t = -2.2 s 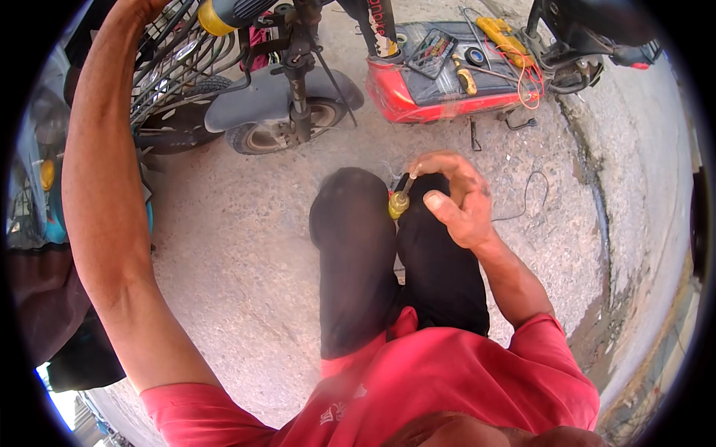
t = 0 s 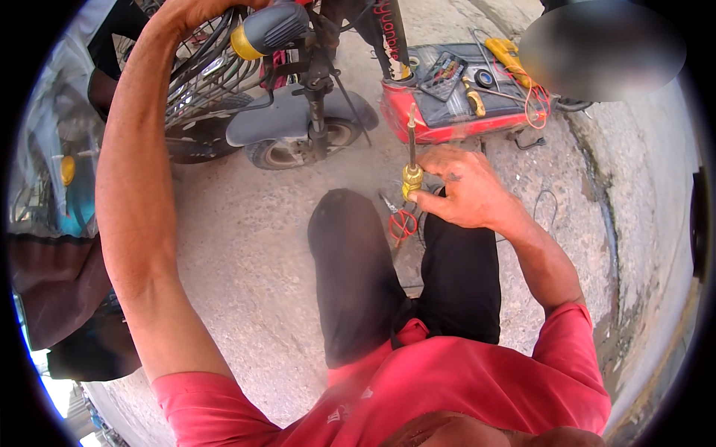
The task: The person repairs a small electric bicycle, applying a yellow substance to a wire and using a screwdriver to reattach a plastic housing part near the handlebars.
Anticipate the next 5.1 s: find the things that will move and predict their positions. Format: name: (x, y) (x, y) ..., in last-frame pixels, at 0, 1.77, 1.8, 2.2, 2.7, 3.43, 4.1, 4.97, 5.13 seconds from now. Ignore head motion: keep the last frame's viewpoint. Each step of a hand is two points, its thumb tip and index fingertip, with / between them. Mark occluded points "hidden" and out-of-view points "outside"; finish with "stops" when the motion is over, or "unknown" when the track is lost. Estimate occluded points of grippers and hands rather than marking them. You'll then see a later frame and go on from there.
yellow-handled screwdriver: (412, 175) (415, 185) (418, 190) (419, 203) (413, 206) (405, 209) stops
left hand: (269, 1)/outside (258, 7)/outside (259, 7)/outside (247, 42)/(241, 2) (234, 61)/(223, 38) (263, 9)/outside (287, 6)/outside (279, 5)/outside (277, 4)/outside
right hand: (420, 194)/(423, 166) (412, 194)/(421, 186) (415, 198)/(424, 190) (403, 209)/(405, 203) (353, 156)/(355, 155) (375, 182)/(377, 182) outside outside outside

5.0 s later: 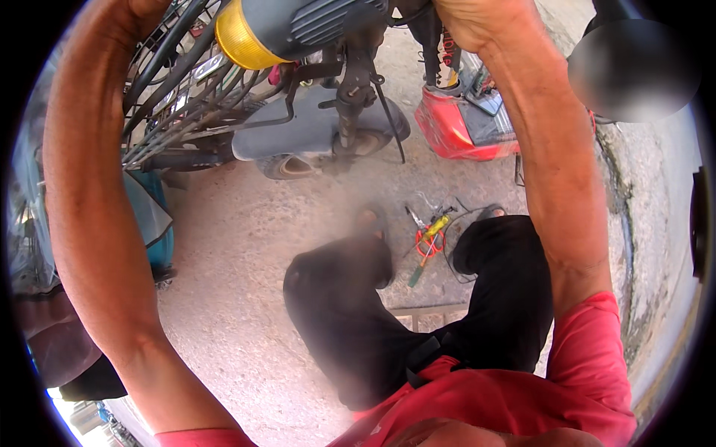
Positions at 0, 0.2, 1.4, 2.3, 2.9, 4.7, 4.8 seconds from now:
left hand: outside outside outside outside outside outside (225, 9)/outside
right hand: outside outside outside outside outside (504, 160)/(511, 162) (489, 180)/(495, 181)

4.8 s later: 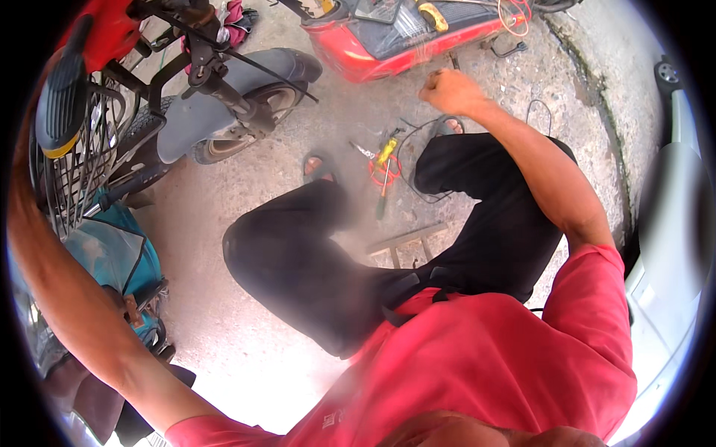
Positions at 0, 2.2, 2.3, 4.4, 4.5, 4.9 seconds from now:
yellow-handled screwdriver: (386, 152) (337, 81) (283, 81) (162, 60) (149, 77) (124, 105)
right hand: (421, 92)/(431, 91) (356, 125)/(349, 75) (318, 126)/(311, 43) (143, 87)/(185, 16) (119, 90)/(165, 18) (113, 75)/(110, 95)

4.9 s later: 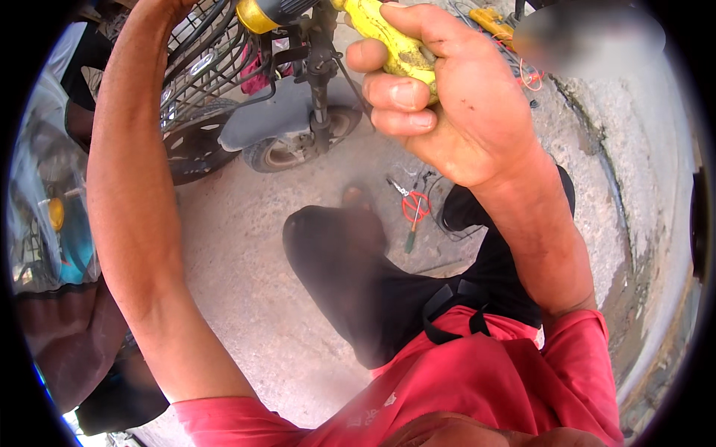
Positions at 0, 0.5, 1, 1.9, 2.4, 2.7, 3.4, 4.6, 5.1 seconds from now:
yellow-handled screwdriver: (383, 31) (389, 30) (392, 36) (392, 22) (391, 17) (394, 19) (392, 13) (384, 12) (381, 23)
right hand: (389, 13)/(358, 21) (385, 4)/(363, 27) (375, 1)/(362, 27) outside/(365, 11) outside/(359, 15) outside/(359, 5) outside/(346, 2) outside outside/(346, 16)

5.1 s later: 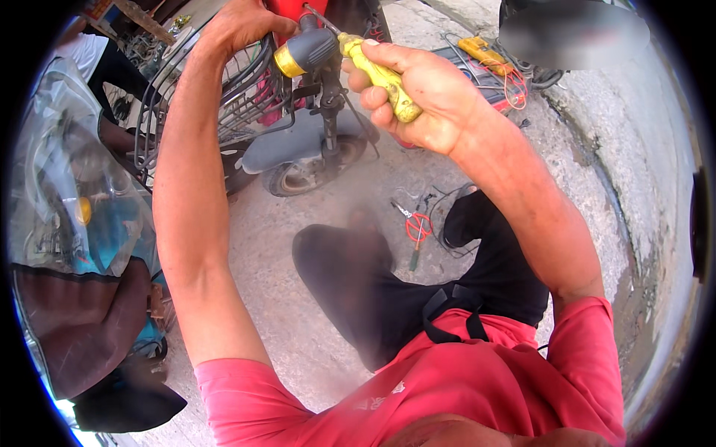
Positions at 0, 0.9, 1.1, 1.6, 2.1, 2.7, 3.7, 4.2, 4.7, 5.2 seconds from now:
left hand: (290, 27)/outside (294, 26)/outside (293, 27)/outside (293, 28)/outside (293, 29)/outside (295, 30)/outside (295, 30)/outside (307, 33)/outside (305, 34)/outside (299, 33)/outside
right hand: (364, 46)/(349, 65) (371, 37)/(354, 56) (367, 50)/(358, 67) (363, 51)/(355, 68) (362, 40)/(351, 63) (370, 46)/(349, 63) (378, 50)/(358, 70) (379, 54)/(368, 69) (376, 54)/(362, 73) (364, 54)/(354, 71)

